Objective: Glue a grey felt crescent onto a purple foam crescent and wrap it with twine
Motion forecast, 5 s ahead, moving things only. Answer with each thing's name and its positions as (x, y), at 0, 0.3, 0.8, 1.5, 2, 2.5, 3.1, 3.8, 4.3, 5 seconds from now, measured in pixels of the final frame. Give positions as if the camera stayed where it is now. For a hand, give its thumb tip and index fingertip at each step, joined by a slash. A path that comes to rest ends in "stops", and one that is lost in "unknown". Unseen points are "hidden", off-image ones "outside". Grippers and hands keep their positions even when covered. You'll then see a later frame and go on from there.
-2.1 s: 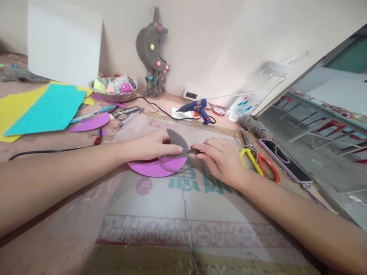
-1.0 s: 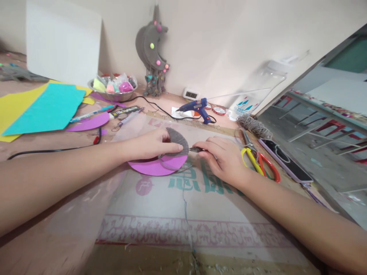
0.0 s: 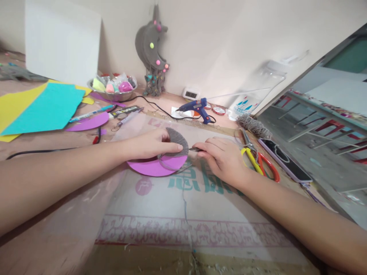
small dark thread snips: (197, 150) (199, 149) (196, 150) (203, 150) stops
left hand: (184, 149)/(181, 156) (184, 148)/(175, 157) (184, 149)/(178, 157) (185, 148)/(177, 156) (186, 154)/(181, 159) (187, 152)/(184, 158) (186, 154)/(179, 159) (185, 154)/(174, 158) (185, 157)/(177, 159) (184, 154)/(183, 158)
right hand: (199, 153)/(194, 148) (200, 153)/(195, 147) (198, 154)/(193, 148) (198, 154)/(197, 147) (186, 156)/(191, 160) (189, 154)/(193, 160) (189, 154)/(192, 158) (191, 152)/(193, 159) (187, 158)/(191, 158) (191, 155)/(189, 153)

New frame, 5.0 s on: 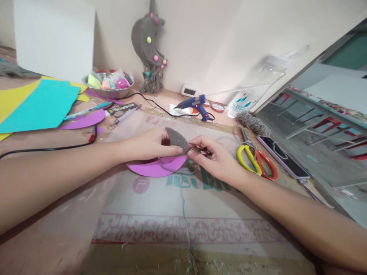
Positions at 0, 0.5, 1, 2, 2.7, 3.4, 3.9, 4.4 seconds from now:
small dark thread snips: (202, 150) (197, 147) (195, 147) stops
right hand: (190, 153)/(188, 151) (198, 152)/(192, 143) stops

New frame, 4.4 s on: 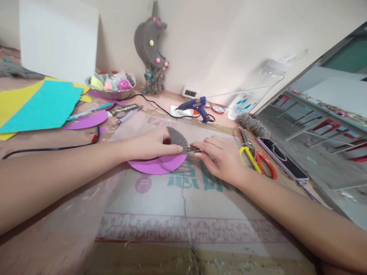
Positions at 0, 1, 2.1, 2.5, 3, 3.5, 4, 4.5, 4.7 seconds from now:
small dark thread snips: (194, 150) (195, 149) (196, 148) (199, 145) (199, 146) (200, 144) (197, 147) stops

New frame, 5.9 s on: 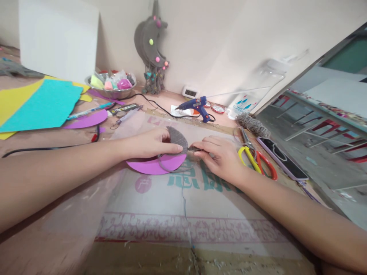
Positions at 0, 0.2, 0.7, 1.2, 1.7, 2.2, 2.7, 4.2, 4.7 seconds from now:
small dark thread snips: (195, 150) (195, 149) (196, 149) (196, 148) (198, 147) (204, 149) (204, 150) (195, 150) (194, 150)
right hand: (195, 152)/(192, 149) (195, 152)/(192, 149) (197, 154)/(192, 147) (196, 153)/(192, 148) (198, 152)/(193, 146) (191, 151)/(192, 148) (191, 151)/(195, 159) (196, 154)/(192, 147) (197, 155)/(191, 148)

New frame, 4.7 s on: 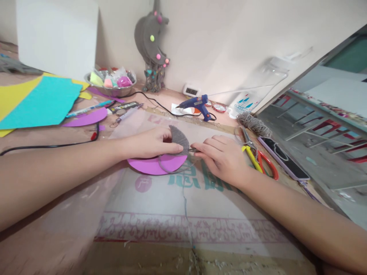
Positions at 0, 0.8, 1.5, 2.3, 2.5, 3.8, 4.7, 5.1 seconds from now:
small dark thread snips: (196, 150) (196, 150) (195, 150) (195, 150) (195, 150) (205, 151) (210, 145) (198, 147)
right hand: (198, 154)/(193, 147) (198, 154)/(192, 147) (197, 154)/(192, 148) (196, 154)/(191, 147) (195, 154)/(190, 147) (192, 151)/(192, 156) (201, 146)/(197, 141) (199, 152)/(194, 143)

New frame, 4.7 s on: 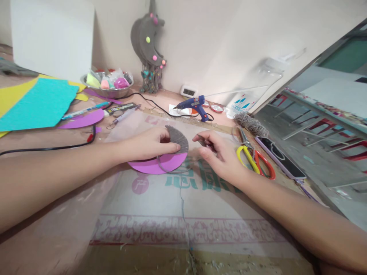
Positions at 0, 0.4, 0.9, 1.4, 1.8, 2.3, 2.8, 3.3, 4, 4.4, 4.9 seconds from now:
small dark thread snips: (206, 145) (195, 148) (193, 149) (196, 147) (197, 146) (202, 153) (201, 152) (203, 149) (199, 147) (195, 149) (195, 149)
right hand: (197, 147)/(194, 141) (195, 152)/(191, 144) (194, 153)/(190, 146) (196, 152)/(190, 146) (194, 153)/(191, 145) (186, 154)/(194, 161) (186, 153)/(192, 159) (191, 152)/(194, 158) (197, 152)/(191, 144) (196, 154)/(191, 147) (197, 154)/(192, 148)

